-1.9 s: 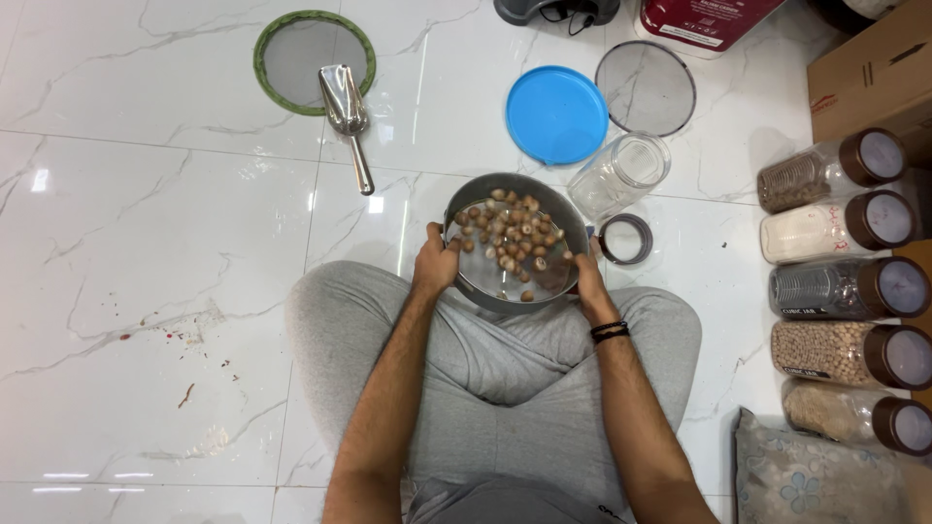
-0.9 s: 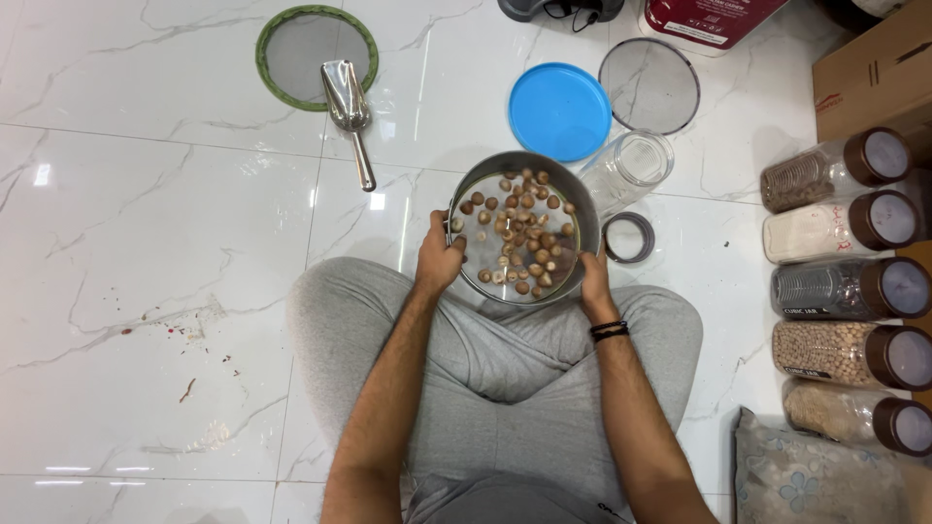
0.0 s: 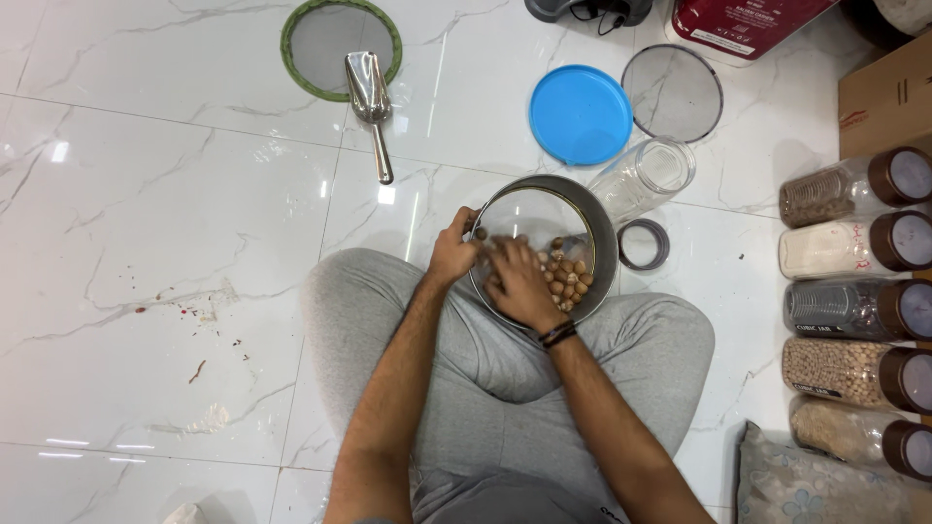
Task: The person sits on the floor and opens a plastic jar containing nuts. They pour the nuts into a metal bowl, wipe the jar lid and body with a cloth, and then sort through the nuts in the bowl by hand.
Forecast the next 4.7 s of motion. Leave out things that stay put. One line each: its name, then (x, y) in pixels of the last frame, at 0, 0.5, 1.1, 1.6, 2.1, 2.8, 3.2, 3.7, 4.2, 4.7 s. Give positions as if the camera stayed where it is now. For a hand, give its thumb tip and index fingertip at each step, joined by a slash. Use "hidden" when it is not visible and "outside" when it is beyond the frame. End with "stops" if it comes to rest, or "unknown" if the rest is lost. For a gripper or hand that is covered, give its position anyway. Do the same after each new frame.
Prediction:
round grey metal sieve bowl: (543, 252) (541, 252) (542, 253) (541, 250) (517, 244) (508, 227) stops
handful of brown nuts: hidden hidden hidden hidden (505, 275) (527, 250) (681, 204) (665, 169) (612, 204) (612, 204)
left hand: (478, 238)/(476, 212) (476, 243)/(477, 215) (487, 244)/(478, 214) (476, 243)/(476, 213) (456, 229)/(459, 204) (453, 206)/(449, 184) (593, 224)/(604, 198) (704, 117)/(714, 105) (685, 107)/(699, 108) (551, 185)/(552, 169)
right hand: (488, 284)/(487, 244) (565, 276)/(560, 246) (522, 298)/(532, 256) (500, 308)/(499, 273) (499, 290)/(493, 270) (521, 238)/(523, 225) (692, 173)/(701, 163) (723, 116)/(725, 120) (753, 122)/(724, 141) (691, 147)/(684, 155)

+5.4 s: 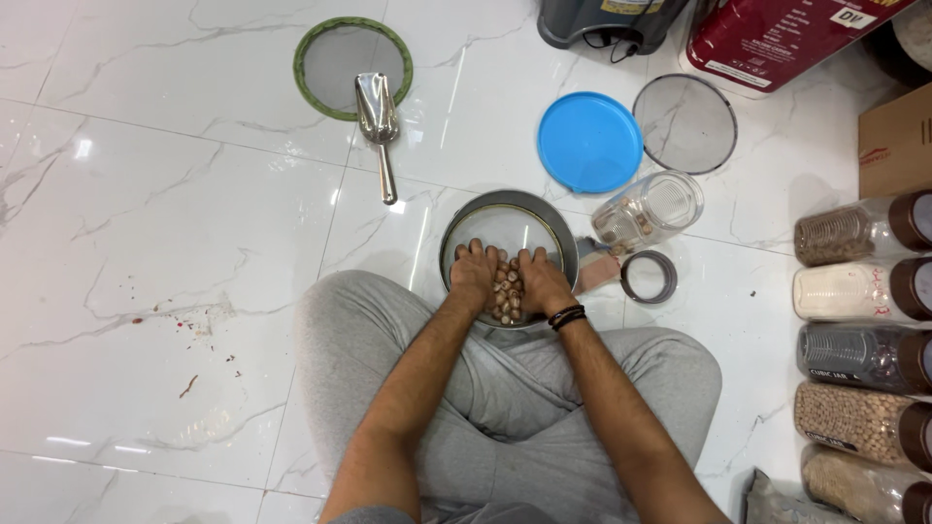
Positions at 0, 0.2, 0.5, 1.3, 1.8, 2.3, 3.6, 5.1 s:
handful of brown nuts: (507, 287) (508, 282) (509, 277) (616, 228) (706, 182) (700, 179) hidden (622, 220)
handful of brown nuts: hidden hidden hidden hidden (504, 269) (504, 269) (504, 269) (503, 311)
left hand: (492, 296)/(489, 251) (497, 298)/(493, 250) (512, 297)/(502, 251) (626, 233)/(613, 213) (720, 180)/(710, 169) (701, 183)/(698, 173) (703, 189)/(694, 166) (492, 295)/(487, 274)
right hand: (524, 298)/(524, 259) (521, 301)/(514, 261) (506, 297)/(505, 268) (622, 236)/(621, 217) (718, 178)/(724, 172) (704, 186)/(704, 176) (706, 184)/(699, 175) (523, 302)/(519, 296)

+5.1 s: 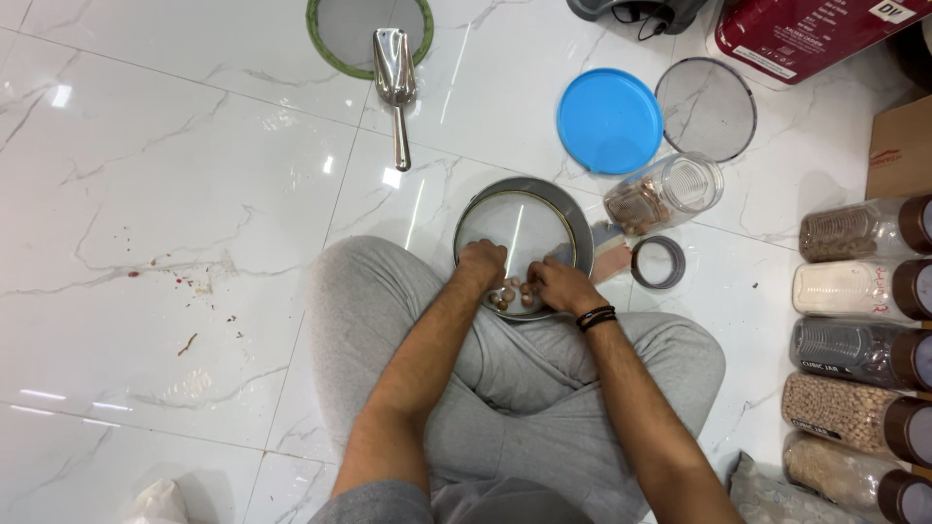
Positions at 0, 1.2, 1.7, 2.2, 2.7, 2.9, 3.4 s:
handful of brown nuts: (513, 293) (514, 312) (516, 307) (534, 275) (709, 197) (774, 174) (750, 175)
left hand: (502, 276)/(498, 254) (508, 325)/(502, 310) (508, 320)/(504, 316) (547, 242)/(541, 263) (719, 184)/(703, 196) (773, 140)/(774, 154) (754, 142)/(758, 145)
right hand: (534, 285)/(531, 279) (515, 331)/(520, 318) (515, 324)/(506, 309) (548, 268)/(544, 261) (730, 198)/(718, 200) (812, 158)/(794, 163) (783, 154)/(774, 153)

